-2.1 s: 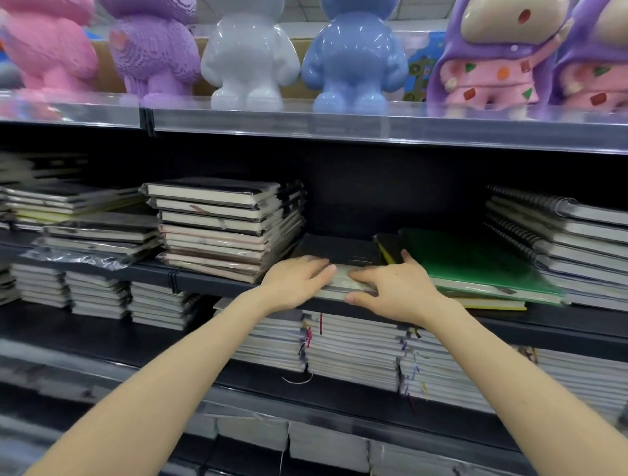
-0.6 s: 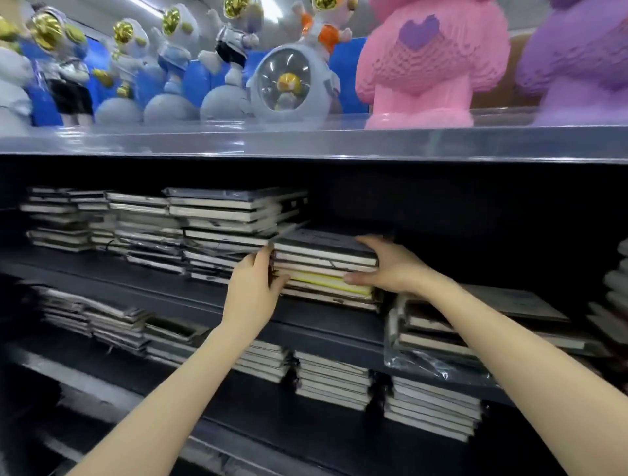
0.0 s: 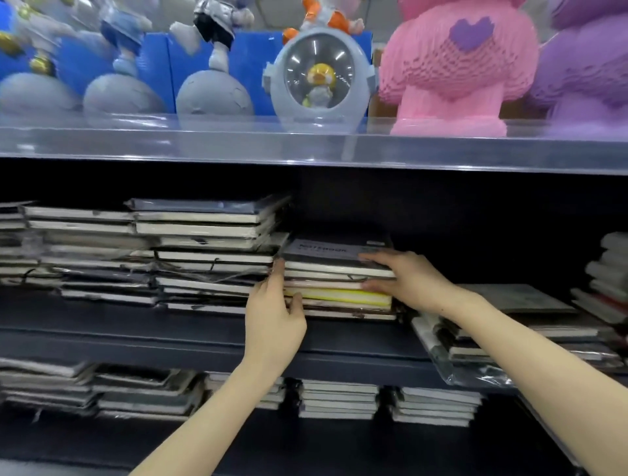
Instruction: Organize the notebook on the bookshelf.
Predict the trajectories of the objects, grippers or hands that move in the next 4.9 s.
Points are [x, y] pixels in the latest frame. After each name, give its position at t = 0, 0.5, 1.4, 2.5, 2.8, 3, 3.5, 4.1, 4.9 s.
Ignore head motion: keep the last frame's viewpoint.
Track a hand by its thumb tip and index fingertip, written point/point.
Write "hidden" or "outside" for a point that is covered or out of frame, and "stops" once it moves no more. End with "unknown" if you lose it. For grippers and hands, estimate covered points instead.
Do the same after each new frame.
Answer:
stack of wrapped notebooks with grey cover: [336, 259] [345, 279] [355, 361] [337, 204] [333, 216] [342, 241] [337, 248] [504, 343] [492, 305]
left hand: [297, 290]/[280, 250] [279, 251]/[292, 278] [304, 371]/[297, 381] [280, 273]/[259, 239] [290, 279]/[260, 240] [294, 285]/[262, 248] [281, 234]/[249, 192] [440, 278]/[398, 241] [524, 408]/[474, 303]
right hand: [357, 284]/[354, 251] [387, 319]/[372, 275] [388, 371]/[404, 340] [383, 292]/[446, 210] [377, 291]/[425, 222] [383, 300]/[422, 243] [395, 262]/[414, 218] [626, 310]/outside [536, 273]/[536, 267]

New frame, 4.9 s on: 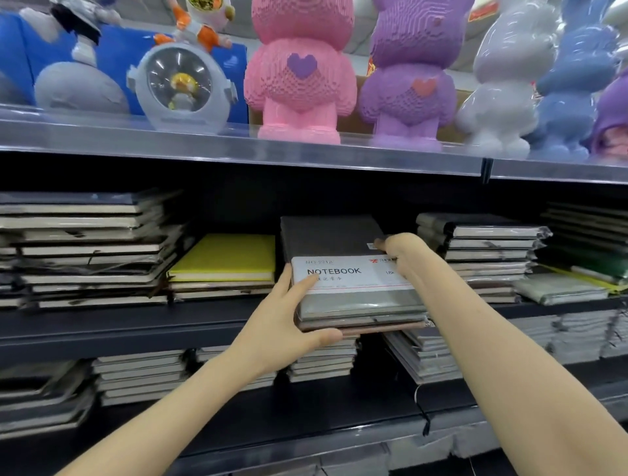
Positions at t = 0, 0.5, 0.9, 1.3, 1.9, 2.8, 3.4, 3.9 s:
stack of wrapped notebooks with grey cover: [345, 270] [352, 272] [343, 263] [346, 254] [345, 254] [355, 256] stops
stack of notebooks with yellow cover: [226, 260] [226, 260] [226, 260] [226, 260] [226, 260] [237, 259] [240, 265] [233, 286]
left hand: [342, 330]/[320, 266] [345, 299]/[326, 256] [344, 283]/[326, 250] [342, 275]/[324, 239] [351, 297]/[320, 237] [186, 311]/[192, 278] [205, 291]/[203, 274] [139, 290]/[162, 323]
right hand: [375, 244]/[379, 241] [366, 254]/[368, 245] [361, 304]/[360, 269] [363, 278]/[356, 243] [360, 278]/[356, 246] [247, 286]/[238, 259] [247, 284]/[238, 263] [269, 320]/[258, 299]

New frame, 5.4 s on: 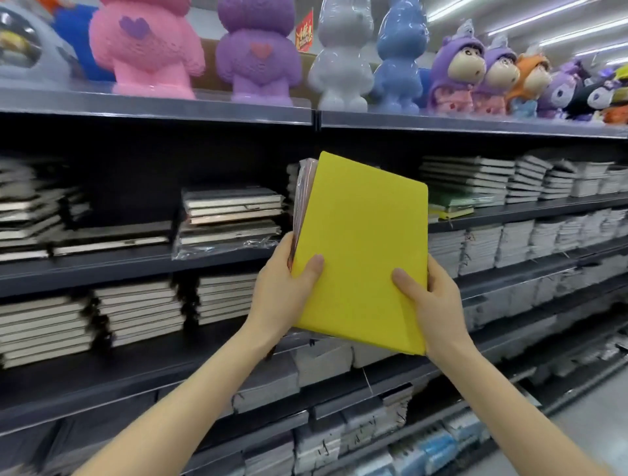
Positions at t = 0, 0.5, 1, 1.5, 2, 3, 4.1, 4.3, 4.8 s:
stack of notebooks with yellow cover: [361, 252] [459, 215] [458, 204] [452, 190] [459, 183] [447, 187] [409, 180] stops
left hand: [322, 250]/[310, 223] [433, 209]/[417, 206] [447, 204]/[438, 205] [440, 185]/[426, 192] [461, 175]/[444, 187] [461, 196]/[433, 189] [350, 233]/[339, 229] [263, 253]/[252, 250] [107, 256]/[85, 252]
right hand: [396, 267]/[402, 244] [484, 213]/[480, 205] [480, 196]/[475, 196] [486, 172]/[469, 178] [489, 182]/[475, 176] [475, 197]/[465, 184] [398, 218]/[390, 218] [331, 230]/[323, 228] [170, 223]/[175, 225]

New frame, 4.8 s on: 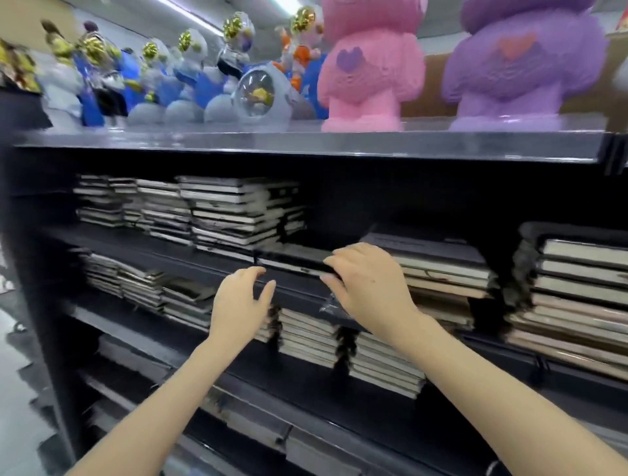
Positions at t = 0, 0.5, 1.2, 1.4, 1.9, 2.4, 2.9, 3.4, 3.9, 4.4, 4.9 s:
black wrapped notebook with pale green band: [297, 257] [302, 258] [265, 271] [269, 280] [248, 295] [360, 247] [406, 242] [409, 239] [407, 233] stops
left hand: [272, 284]/[262, 272] [245, 262]/[247, 259] [217, 257]/[238, 248] [211, 259]/[235, 248] [203, 254]/[236, 244] [270, 242]/[293, 233] [316, 268]/[321, 258] [312, 244]/[317, 250] [344, 254]/[336, 227] [371, 291]/[343, 224] [329, 275]/[311, 216]
right hand: [323, 272]/[332, 273] [287, 267]/[304, 253] [246, 287]/[265, 276] [256, 310]/[273, 292] [252, 298]/[242, 297] [374, 239]/[371, 242] [405, 248]/[406, 240] [391, 264]/[410, 239] [400, 309]/[451, 249] [397, 300]/[422, 244] [372, 267]/[405, 243]

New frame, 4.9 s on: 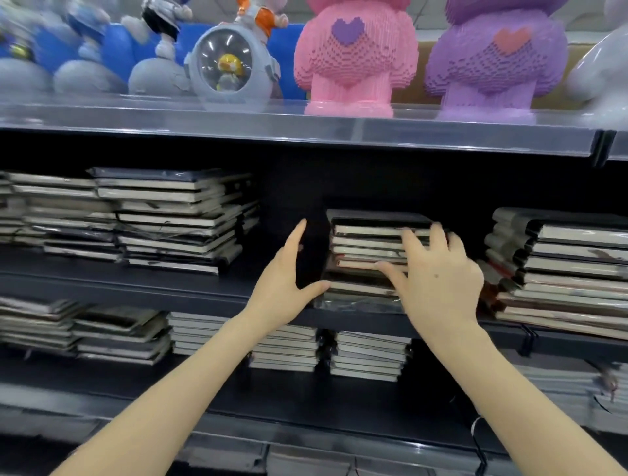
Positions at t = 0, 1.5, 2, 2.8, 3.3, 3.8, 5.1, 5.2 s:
stack of wrapped notebooks with blue cover: [165, 184] [146, 208] [153, 232] [195, 190] [214, 206] [209, 208] [262, 299] [268, 299]
left hand: [330, 279]/[302, 215] [75, 173]/[93, 196] [89, 236]/[99, 238] [117, 237]/[129, 197] [150, 244]/[150, 207] [132, 213]/[121, 175] [197, 268]/[215, 262] [208, 266]/[215, 261]
right hand: [377, 265]/[405, 237] [151, 243]/[149, 204] [144, 233]/[178, 224] [191, 239]/[222, 193] [206, 251]/[240, 213] [202, 232]/[237, 205] [281, 276]/[298, 285] [283, 273]/[306, 286]

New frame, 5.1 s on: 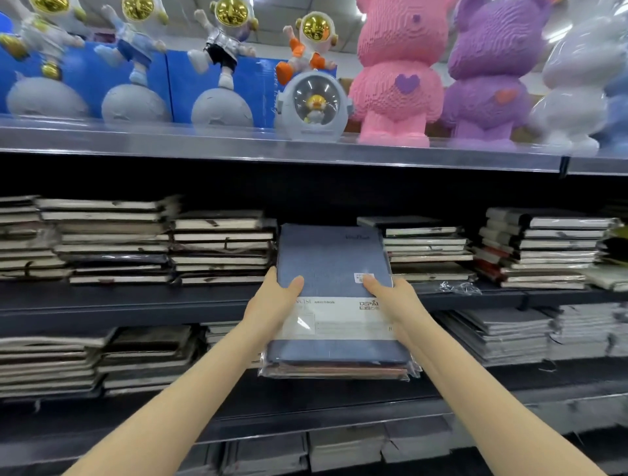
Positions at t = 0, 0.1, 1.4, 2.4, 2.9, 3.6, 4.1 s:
stack of wrapped notebooks with blue cover: [334, 297] [335, 297] [343, 295] [424, 220] [428, 216] [423, 214] [420, 212]
left hand: [301, 274]/[287, 270] [306, 272]/[289, 270] [301, 288]/[284, 266] [385, 204]/[358, 196] [408, 224]/[370, 199] [395, 225]/[371, 201] [230, 263]/[220, 240]
right hand: [362, 274]/[368, 281] [358, 271]/[369, 281] [400, 317]/[391, 305] [468, 210]/[476, 198] [463, 221]/[486, 206] [459, 219]/[488, 212] [288, 250]/[296, 230]

